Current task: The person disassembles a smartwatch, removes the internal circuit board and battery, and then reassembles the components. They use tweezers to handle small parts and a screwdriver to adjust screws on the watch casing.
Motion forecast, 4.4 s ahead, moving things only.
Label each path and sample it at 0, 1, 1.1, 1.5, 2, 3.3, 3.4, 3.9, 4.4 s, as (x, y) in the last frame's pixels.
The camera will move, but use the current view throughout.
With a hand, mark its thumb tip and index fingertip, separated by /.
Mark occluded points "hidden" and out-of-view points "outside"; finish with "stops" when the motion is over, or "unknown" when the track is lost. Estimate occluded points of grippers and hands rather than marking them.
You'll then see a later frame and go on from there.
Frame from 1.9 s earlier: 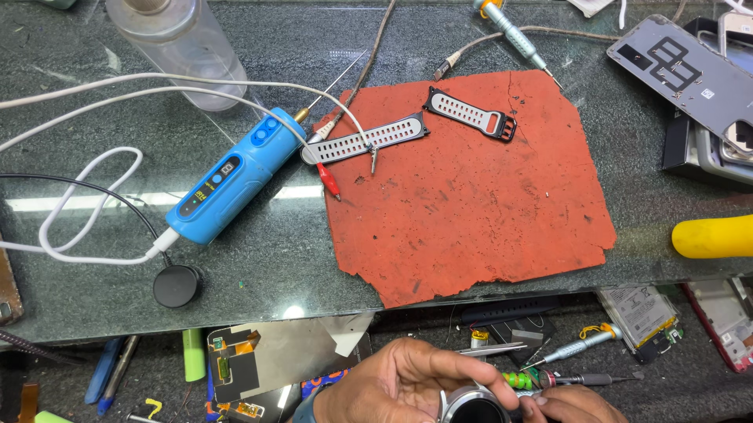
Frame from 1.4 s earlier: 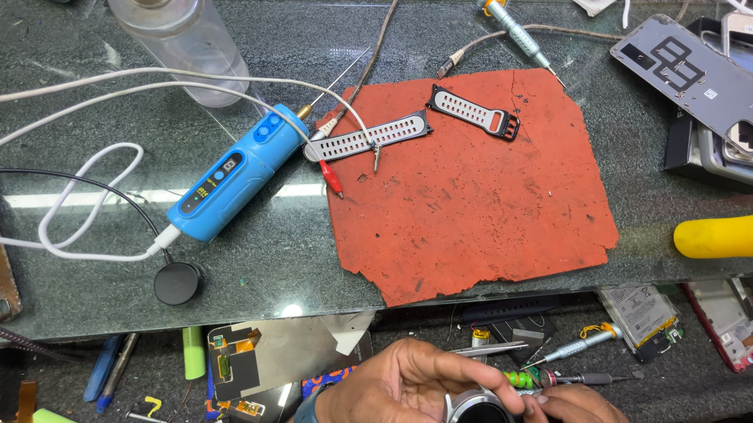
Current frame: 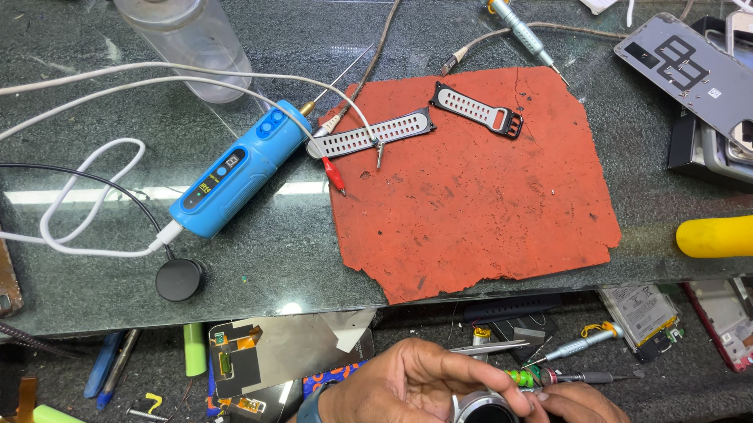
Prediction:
round silver smartwatch case: (486, 412) (486, 414) (486, 414) (485, 414) (486, 414) (382, 345) (392, 301) (466, 220) (473, 216)
slim silver-blue precision screwdriver: (533, 391) hidden hidden hidden hidden (524, 416) outside outside (518, 417)
left hand: (450, 417)/(498, 387) outside/(498, 388) outside/(498, 387) (449, 420)/(498, 388) outside/(501, 393) (360, 388)/(359, 295) (400, 331)/(378, 249) (468, 253)/(492, 195) (480, 245)/(485, 155)
right hand: (528, 401)/(546, 393) (527, 402)/(546, 390) (527, 401)/(547, 390) (524, 401)/(545, 389) (526, 400)/(547, 390) (539, 400)/(559, 405) (538, 407)/(557, 412) (514, 405)/(532, 411) (529, 375)/(552, 378)

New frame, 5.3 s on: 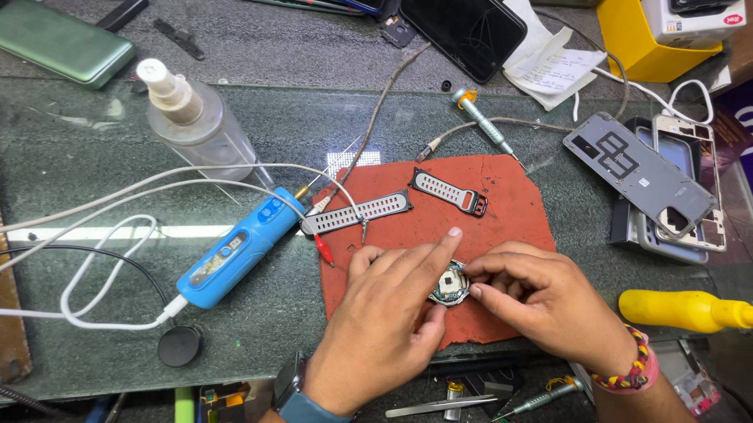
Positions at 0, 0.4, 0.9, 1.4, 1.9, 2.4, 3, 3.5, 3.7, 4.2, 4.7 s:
left hand: (437, 312)/(452, 227) (442, 313)/(446, 228) (439, 311)/(446, 226) (440, 312)/(444, 225) (441, 311)/(445, 224) (443, 309)/(444, 225) (444, 311)/(447, 225) (447, 309)/(447, 224) (445, 312)/(448, 227) (421, 300)/(447, 226) (427, 293)/(442, 223)
right hand: (478, 294)/(470, 278) (472, 307)/(470, 294) (472, 311)/(464, 295) (470, 310)/(466, 295) (470, 305)/(465, 293) (470, 305)/(468, 294) (474, 303)/(469, 282) (477, 290)/(471, 278) stops

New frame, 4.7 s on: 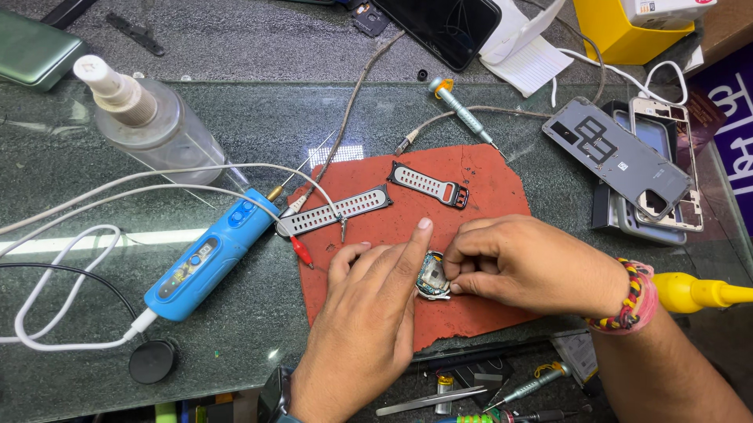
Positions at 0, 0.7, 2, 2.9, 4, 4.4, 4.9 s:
left hand: (410, 294)/(422, 222) (405, 294)/(419, 221) (431, 307)/(420, 223) (432, 307)/(422, 225) (436, 310)/(397, 213) (434, 314)/(394, 212) (436, 311)/(415, 221)
right hand: (461, 288)/(453, 276) (462, 290)/(459, 281) (463, 304)/(452, 289) (458, 300)/(445, 282) (448, 299)/(423, 262) (444, 299)/(420, 265) (462, 302)/(435, 257)

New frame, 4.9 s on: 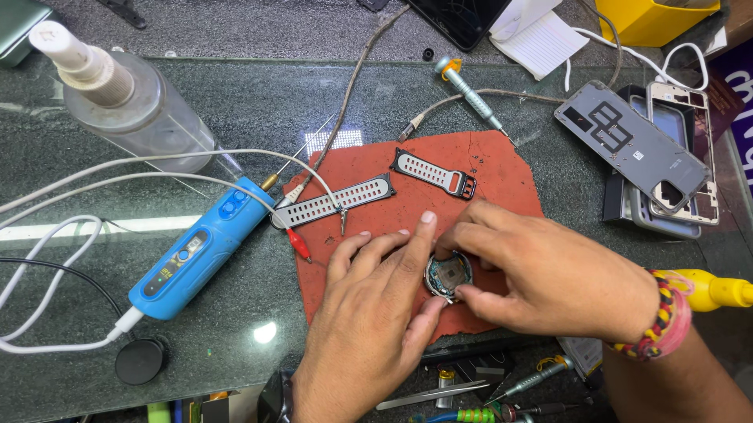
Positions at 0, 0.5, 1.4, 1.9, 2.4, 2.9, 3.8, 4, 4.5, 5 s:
round silver smartwatch case: (447, 275) (448, 277) (447, 277) (447, 274) (444, 282) (444, 280) (447, 285) (445, 287) (451, 299) (452, 304)
small teal circuit board: (449, 273) (449, 274) (449, 276) (497, 270) stops
small silver-white watch battery: hidden hidden hidden (447, 275) (445, 280) (445, 278) (448, 283) (446, 284) (451, 296) (453, 299)
long metal tweezers: (433, 395) (433, 395) (433, 395) (433, 395) (433, 395) (433, 395) (437, 401) (505, 392) (573, 356) (560, 350)
left hand: (444, 307)/(426, 212) (436, 302)/(430, 215) (434, 303)/(431, 214) (434, 303)/(430, 217) (450, 320)/(437, 239) (453, 321)/(440, 251) (457, 322)/(447, 248) (459, 324)/(444, 249) (463, 342)/(450, 251) (460, 365)/(474, 273)
right hand: (471, 297)/(443, 248) (467, 296)/(441, 256) (456, 299)/(438, 250) (505, 292)/(505, 243) (502, 294)/(504, 254) (548, 255)/(560, 236) outside/(460, 408) outside (487, 343)/(517, 314) (477, 336)/(508, 314)

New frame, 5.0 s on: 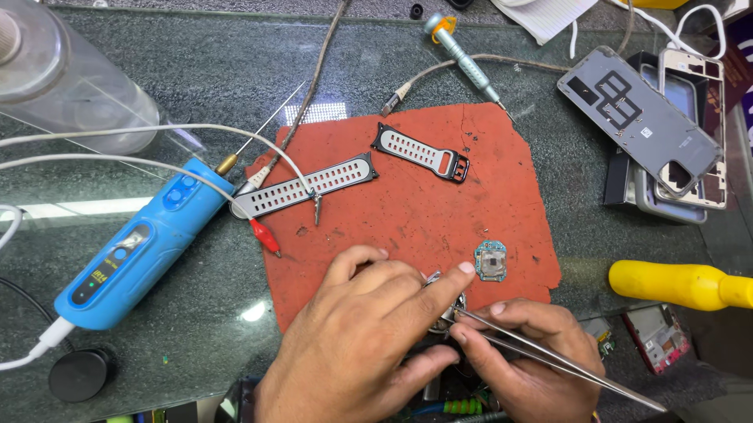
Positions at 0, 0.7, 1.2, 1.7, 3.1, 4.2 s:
round silver smartwatch case: (440, 303) (444, 308) (458, 299) stops
small silver-white watch battery: (442, 297) (445, 303) (457, 297) (456, 286) (461, 289) (467, 298)
long metal tweezers: (559, 358) (487, 376) (511, 376) (523, 378) (532, 344) (535, 332)
left hand: (447, 368)/(465, 270) (450, 354)/(456, 239) (459, 364)/(458, 247) (452, 333)/(438, 228) (446, 314)/(445, 293) (443, 318)/(451, 284)
right hand: (467, 332)/(500, 309) (444, 355)/(455, 347) (460, 344)/(475, 337) (461, 331)/(481, 323) (493, 302)/(500, 282) (473, 324)/(508, 290)

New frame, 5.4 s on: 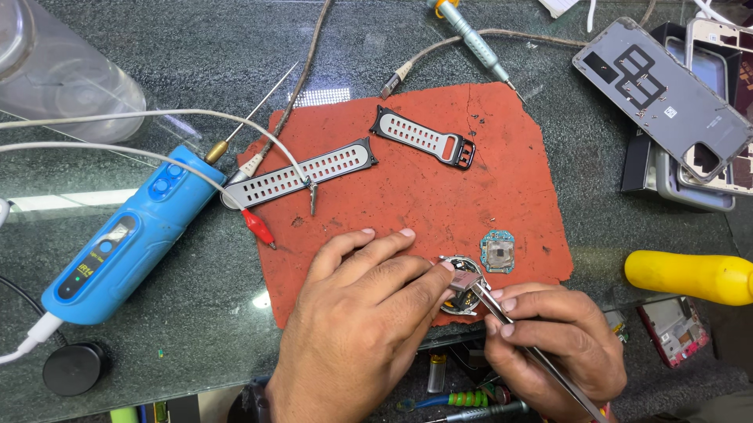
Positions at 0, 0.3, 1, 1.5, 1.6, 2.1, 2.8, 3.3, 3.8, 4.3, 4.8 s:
small silver-white watch battery: (464, 280) (461, 277) (400, 248) stops
long metal tweezers: (541, 360) (542, 352) (562, 351) (557, 345) (556, 344) (553, 341) (542, 347) (541, 345) (541, 346) (546, 346) (558, 348)
left hand: (442, 300)/(446, 274) (439, 297)/(445, 271) (389, 276)/(400, 253) (457, 329)/(465, 243) (457, 327)/(465, 238) (456, 322)/(461, 232) (454, 320)/(462, 238) (452, 320)/(459, 235) (453, 323)/(459, 235) (451, 320)/(459, 234) (454, 319)/(465, 256)
right hand: (484, 319)/(509, 324) (485, 316)/(514, 323) (505, 310)/(534, 318) (496, 308)/(526, 313) (493, 306)/(525, 311) (494, 307)/(526, 308) (485, 318)/(513, 320) (482, 315)/(509, 317) (481, 319)/(507, 316) (493, 313)/(522, 312) (512, 314)/(541, 317)

